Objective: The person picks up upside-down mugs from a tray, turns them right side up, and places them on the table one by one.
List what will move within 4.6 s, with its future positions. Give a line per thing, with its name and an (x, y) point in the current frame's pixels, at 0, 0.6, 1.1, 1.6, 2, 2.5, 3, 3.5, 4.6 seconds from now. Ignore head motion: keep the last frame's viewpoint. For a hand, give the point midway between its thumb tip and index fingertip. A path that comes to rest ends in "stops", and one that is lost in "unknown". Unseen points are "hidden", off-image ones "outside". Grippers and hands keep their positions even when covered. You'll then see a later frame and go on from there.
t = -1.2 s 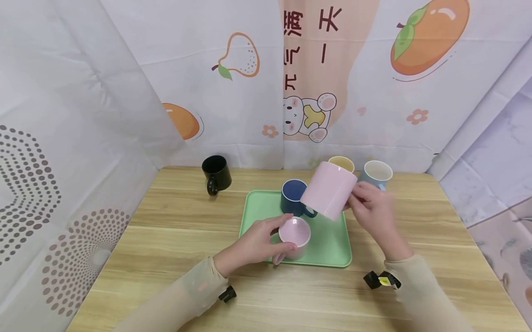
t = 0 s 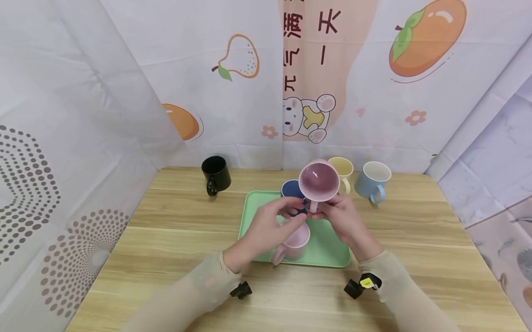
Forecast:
pink mug: (319, 182) (305, 183) (301, 180) (290, 161) (272, 146) (263, 153) (259, 166) (252, 170) (248, 172)
left hand: (304, 212) (309, 210) (304, 209) (286, 188) (268, 171) (257, 170) (253, 177) (247, 181) (244, 185)
right hand: (310, 203) (305, 207) (302, 205) (306, 192) (310, 203) (307, 209) stops

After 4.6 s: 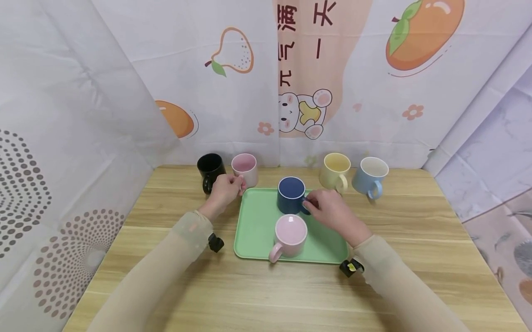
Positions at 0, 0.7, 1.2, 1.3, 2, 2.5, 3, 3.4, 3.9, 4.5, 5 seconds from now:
dark blue mug: (292, 196) (292, 196) (292, 196) (292, 196) (292, 194) (298, 180) (306, 162) (312, 160) (302, 166) stops
left hand: (240, 182) (237, 182) (248, 192) (258, 201) (289, 233) (288, 234) (287, 234) (289, 235) (289, 234) (290, 194) (299, 190)
right hand: (305, 207) (303, 207) (304, 207) (305, 207) (308, 204) (316, 191) (326, 178) (314, 179) (302, 191) stops

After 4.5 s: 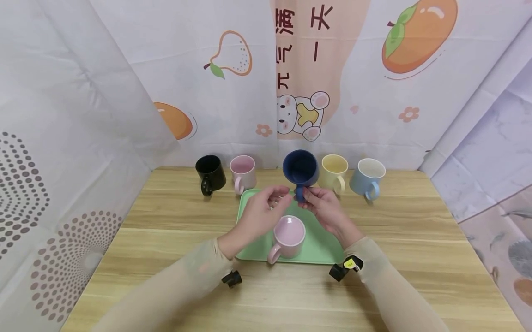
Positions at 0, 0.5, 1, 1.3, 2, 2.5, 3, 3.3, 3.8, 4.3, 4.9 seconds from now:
dark blue mug: (301, 169) (298, 169) (295, 169) (295, 170) (296, 170) (292, 172) (287, 172) (282, 172) (273, 165) stops
left hand: (289, 195) (297, 190) (296, 192) (296, 193) (297, 197) (291, 198) (285, 198) (280, 197) (271, 186) (273, 180) (274, 180)
right hand: (298, 193) (297, 194) (294, 196) (294, 197) (290, 199) (288, 204) (284, 224) (285, 233) stops

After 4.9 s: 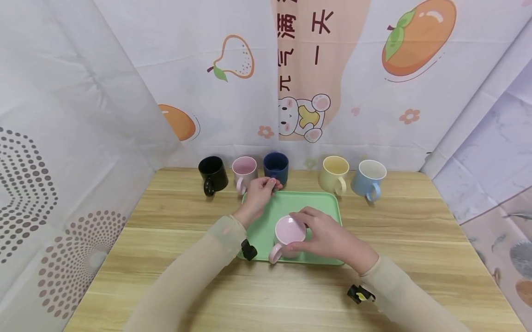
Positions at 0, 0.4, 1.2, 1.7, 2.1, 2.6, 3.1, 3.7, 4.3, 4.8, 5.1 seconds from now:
left hand: (276, 181) (276, 183) (277, 181) (277, 180) (271, 181) (264, 193) (270, 233) (275, 253) (274, 251) (270, 245) (266, 241)

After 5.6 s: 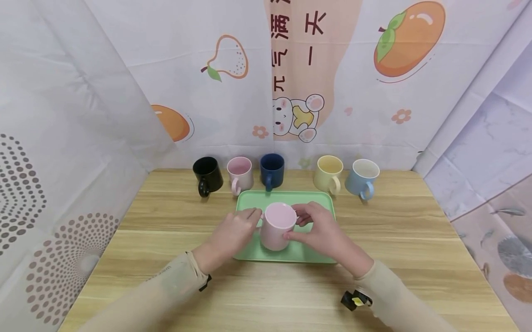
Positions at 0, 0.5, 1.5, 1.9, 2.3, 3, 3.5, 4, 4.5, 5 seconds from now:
pink mug: (278, 227) (276, 217) (271, 193) (274, 191) (275, 193) (280, 185) (290, 174) (301, 168) (300, 169) (298, 171)
left hand: (257, 220) (253, 208) (273, 209) (275, 212) (279, 210) (286, 209) (271, 209) (257, 218) (251, 223) (250, 225)
right hand: (284, 226) (290, 213) (278, 215) (272, 217) (273, 217) (282, 208) (293, 194) (301, 182) stops

